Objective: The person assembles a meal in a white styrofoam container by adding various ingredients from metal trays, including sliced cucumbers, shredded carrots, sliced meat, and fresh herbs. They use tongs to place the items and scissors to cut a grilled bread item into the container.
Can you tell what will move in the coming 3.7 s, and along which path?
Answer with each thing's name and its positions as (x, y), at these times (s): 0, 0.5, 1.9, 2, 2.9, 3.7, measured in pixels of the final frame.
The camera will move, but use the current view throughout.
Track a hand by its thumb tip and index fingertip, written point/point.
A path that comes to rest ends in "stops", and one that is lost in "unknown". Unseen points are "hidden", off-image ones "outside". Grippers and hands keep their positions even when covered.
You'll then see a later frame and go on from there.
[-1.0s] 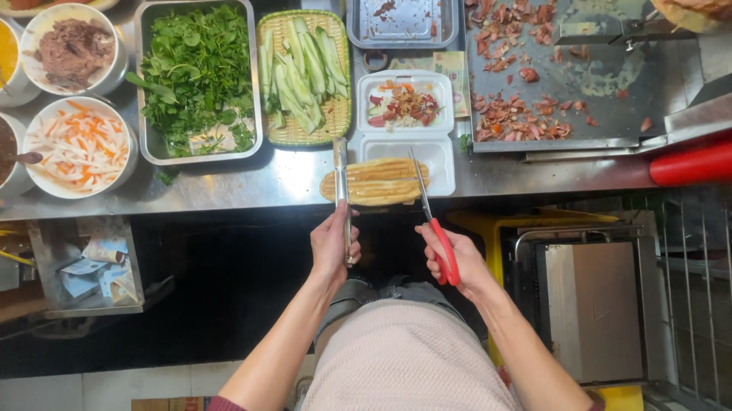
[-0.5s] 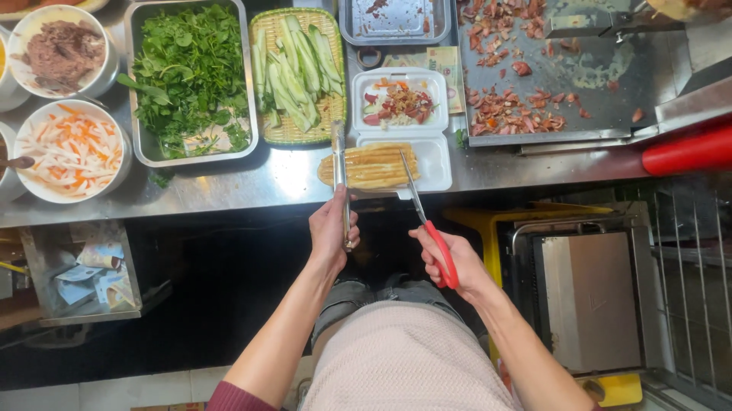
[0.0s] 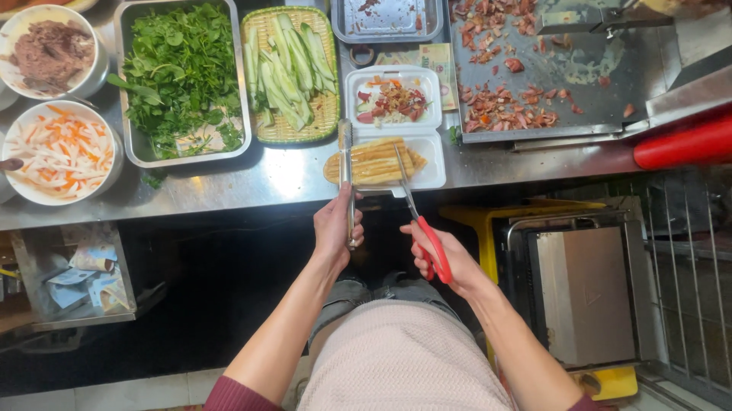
metal tongs: (347, 184) (335, 180) (370, 169) (353, 166) (366, 170) (361, 163)
red-handled scissors: (420, 221) (422, 225) (434, 211) (432, 223) (448, 224) (440, 212)
grilled bread: (373, 162) (354, 158) (393, 159) (378, 153) (386, 172) (389, 154)
left hand: (347, 182)/(361, 199) (335, 178)/(348, 195) (372, 168)/(380, 186) (355, 164)/(367, 182) (365, 172)/(367, 197) (361, 165)/(364, 183)
right hand: (409, 225)/(403, 233) (413, 228)/(404, 237) (422, 214)/(414, 223) (424, 228)/(413, 235) (444, 234)/(444, 243) (430, 223)/(430, 230)

